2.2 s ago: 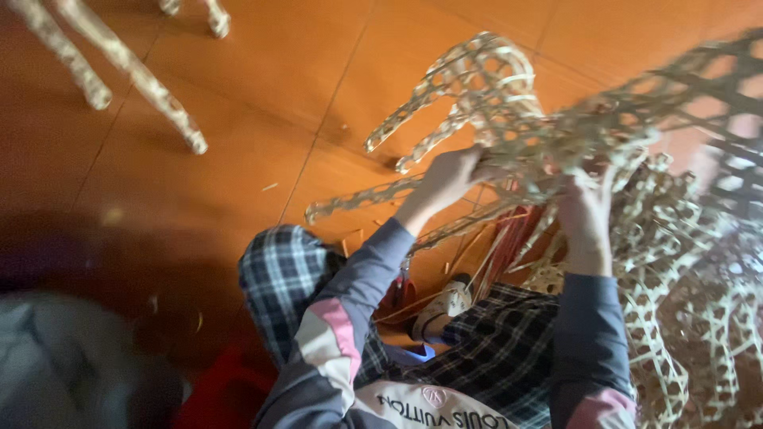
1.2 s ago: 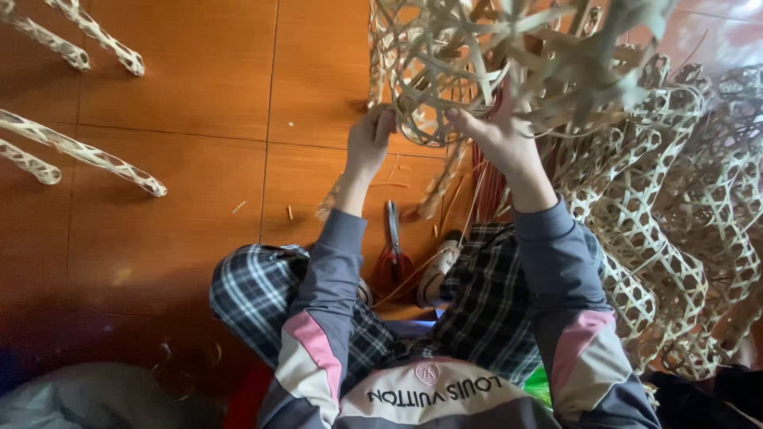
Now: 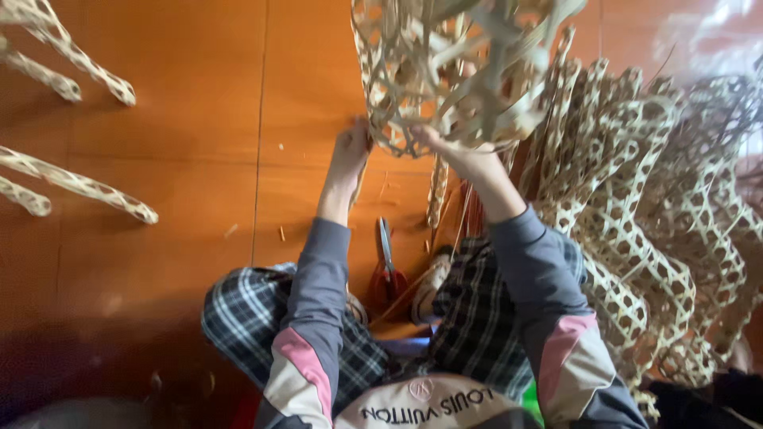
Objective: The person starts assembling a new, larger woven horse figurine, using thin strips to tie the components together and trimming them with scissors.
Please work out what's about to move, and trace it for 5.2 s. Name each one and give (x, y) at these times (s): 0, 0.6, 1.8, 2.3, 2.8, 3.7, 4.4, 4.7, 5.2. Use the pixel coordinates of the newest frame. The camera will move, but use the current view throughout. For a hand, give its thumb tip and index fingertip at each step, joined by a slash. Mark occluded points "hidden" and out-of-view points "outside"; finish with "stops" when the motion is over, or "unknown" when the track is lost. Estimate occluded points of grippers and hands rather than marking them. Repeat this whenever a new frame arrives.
large woven bamboo horse figurine: (423, 83) (419, 67) (429, 64) (434, 76) (427, 108) (423, 106) (337, 96) (245, 66) (332, 76)
left hand: (363, 117)/(359, 147) (365, 126)/(358, 157) (375, 129)/(378, 155) (375, 126)/(368, 157) (375, 130)/(378, 156) (373, 126)/(364, 163) (345, 143)/(353, 128) (325, 128)/(322, 113) (366, 142)/(364, 132)
right hand: (408, 129)/(422, 101) (513, 59)/outside (532, 70)/outside (566, 54)/(597, 3) (427, 134)/(424, 95) (448, 124)/(452, 100) (432, 173)/(430, 170) (346, 247)/(342, 244) (414, 155)/(414, 158)

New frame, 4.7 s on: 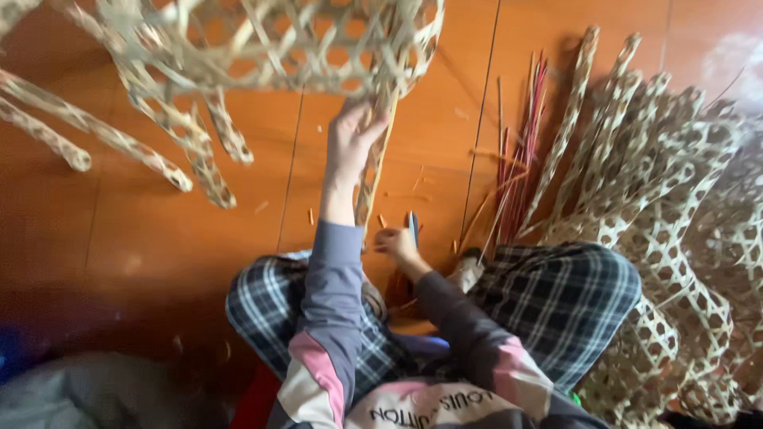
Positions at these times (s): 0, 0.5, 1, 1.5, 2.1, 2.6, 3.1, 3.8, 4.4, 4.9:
large woven bamboo horse figurine: (322, 42) (408, 61) (427, 74) (440, 90) (448, 91) stops
thin orange tying strip: hidden (486, 218) (489, 225) (480, 221) (485, 218) (477, 212) (447, 158) stops
left hand: (390, 112)/(388, 97) (431, 131)/(430, 121) (435, 135)/(434, 126) (450, 151)/(449, 149) (442, 151)/(446, 141) (434, 147)/(436, 146) (418, 145)/(416, 158) (448, 162)/(449, 158) (441, 155)/(441, 160) (435, 156)/(439, 155)
right hand: (378, 236)/(374, 232) (474, 151)/(474, 154) (469, 160)/(469, 165) (456, 156)/(461, 145) (438, 154)/(443, 153) (443, 155)/(446, 152) (437, 156)/(442, 153) (447, 159)/(442, 161) (449, 164)/(448, 158) (456, 157)/(451, 156)

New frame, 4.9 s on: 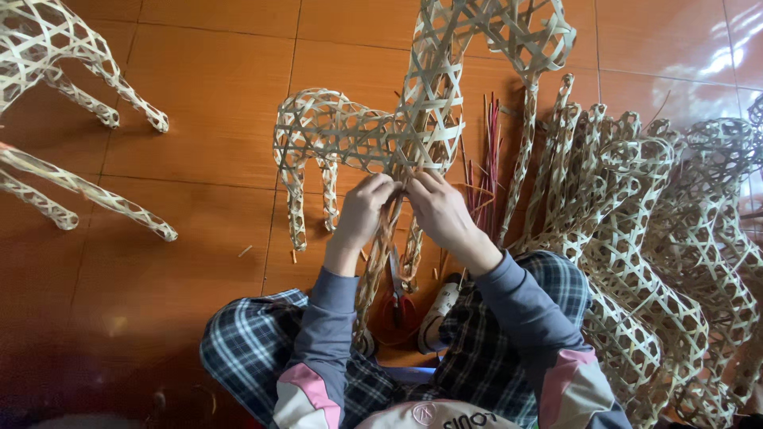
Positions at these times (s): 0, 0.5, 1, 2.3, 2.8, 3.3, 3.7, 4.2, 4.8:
large woven bamboo horse figurine: (403, 133) (403, 134) (400, 140) (400, 141) (404, 145) (393, 147) (382, 132) (377, 106) (378, 114)
red-handled scissors: (396, 296) (396, 296) (396, 296) (396, 296) (396, 296) (396, 296) (396, 296) (396, 296) (415, 294)
thin orange tying strip: (403, 186) (405, 182) (399, 181) (395, 190) (399, 193) (400, 200) (399, 194) (409, 203) (400, 217)
left hand: (397, 188)/(400, 187) (396, 176)/(394, 196) (399, 193)/(394, 193) (392, 192)/(393, 182) (387, 202)/(391, 203) (401, 200)/(389, 217) (388, 187)/(379, 201) (381, 174)/(379, 188) (372, 188)/(377, 199)
right hand: (415, 188)/(410, 187) (414, 188)/(412, 192) (405, 205)/(405, 199) (398, 199)/(392, 194) (409, 197)/(399, 190) (389, 232)/(383, 225) (372, 282)/(388, 276) (396, 273)/(411, 247) (406, 301)/(407, 308)

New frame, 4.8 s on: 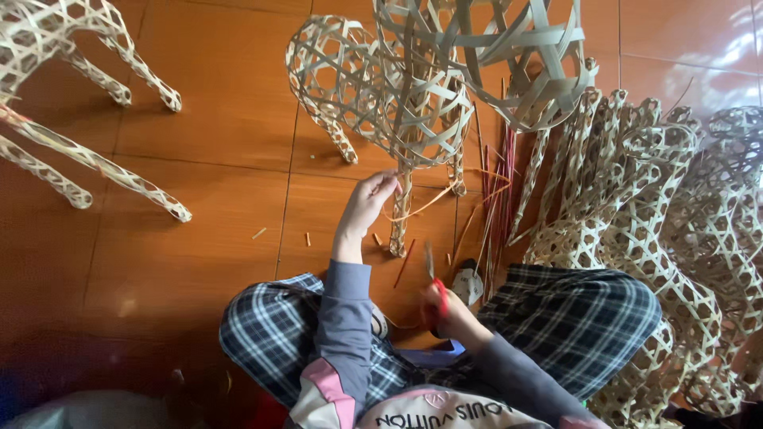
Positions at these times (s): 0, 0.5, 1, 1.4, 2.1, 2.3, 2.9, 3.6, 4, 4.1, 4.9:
large woven bamboo horse figurine: (405, 101) (406, 101) (411, 100) (411, 100) (403, 98) (372, 105) (359, 102) (345, 111) (349, 105) stops
red-handled scissors: (434, 284) (425, 216) (441, 267) (427, 251) stops
thin orange tying strip: (423, 207) (421, 207) (431, 202) (462, 209) (529, 227) hidden hidden hidden hidden hidden hidden
left hand: (396, 177)/(400, 189) (395, 178)/(400, 193) (393, 182)/(397, 189) (444, 225)/(444, 229) (415, 145)/(387, 115) (400, 144)/(364, 122) (374, 130)/(359, 115) (372, 147)/(364, 153) (364, 132)/(368, 119) (365, 130)/(373, 119) (367, 124)/(375, 115)
right hand: (423, 290)/(423, 297) (421, 234)/(417, 223) (430, 273)/(434, 275) (424, 239)/(428, 226) (460, 227)/(465, 208) (394, 207)/(409, 193) (385, 202)/(393, 188) (380, 139)/(373, 113) (382, 134)/(369, 127) (381, 133)/(368, 127) (384, 111)/(368, 90)

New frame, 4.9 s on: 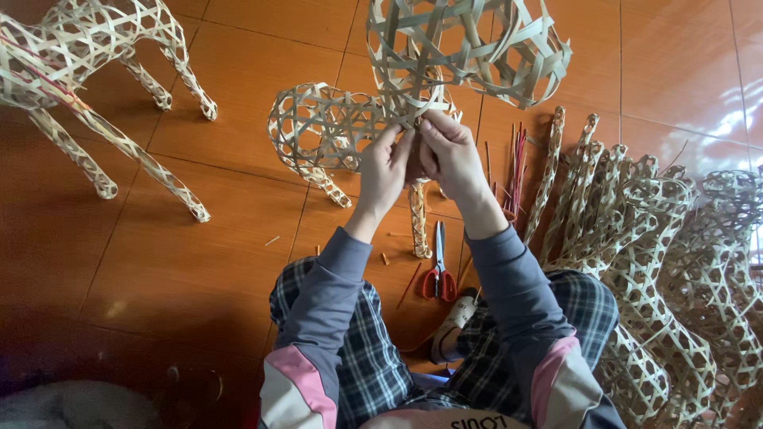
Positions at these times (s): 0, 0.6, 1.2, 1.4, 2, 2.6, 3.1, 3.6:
left hand: (413, 131)/(419, 126) (414, 132)/(422, 133) (423, 133)/(430, 140) (423, 136)/(433, 138) (425, 134)/(434, 142) (418, 133)/(423, 129) (418, 134)/(420, 130) (422, 133)/(429, 142)
right hand: (425, 124)/(413, 105) (429, 142)/(421, 107) (432, 155)/(420, 122) (435, 157)/(422, 125) (423, 230)/(431, 207) (447, 198)/(454, 186) (456, 140)/(450, 138) (449, 124)/(445, 129)

